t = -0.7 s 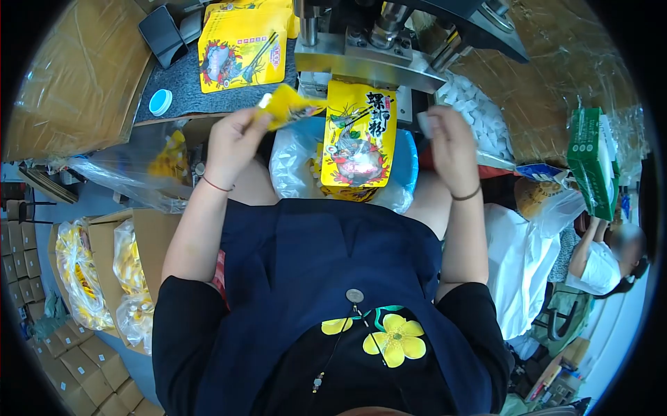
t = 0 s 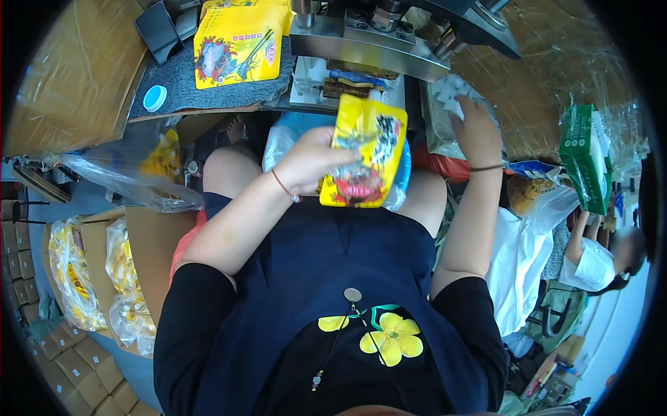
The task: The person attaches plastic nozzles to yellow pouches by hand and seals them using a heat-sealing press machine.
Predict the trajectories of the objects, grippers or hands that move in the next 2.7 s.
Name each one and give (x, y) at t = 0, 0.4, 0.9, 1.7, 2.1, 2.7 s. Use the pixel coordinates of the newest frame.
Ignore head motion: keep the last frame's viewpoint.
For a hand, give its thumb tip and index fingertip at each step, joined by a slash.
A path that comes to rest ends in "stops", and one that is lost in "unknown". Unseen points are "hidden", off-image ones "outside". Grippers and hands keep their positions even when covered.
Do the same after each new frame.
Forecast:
yellow printed pouch: (364, 152) (363, 132) (363, 132) hidden hidden hidden
yellow printed pouch: (238, 47) (236, 45) (310, 124) (354, 128) (351, 130) hidden
yellow printed pouch: hidden hidden (237, 46) (237, 46) (243, 67) (357, 166)
white plastic nozzle: hidden (457, 118) (385, 125) hidden hidden hidden
white plastic nozzle: hidden hidden hidden hidden (472, 116) (374, 120)
left hand: (359, 154)/(369, 143) (280, 63)/(258, 43) (300, 134)/(294, 134) (350, 121)/(358, 113) (263, 103)/(263, 73) (359, 161)/(361, 160)
right hand: (454, 115)/(458, 99) (452, 115)/(459, 107) (394, 121)/(393, 111) (448, 121)/(451, 111) (466, 120)/(476, 110) (383, 120)/(382, 113)

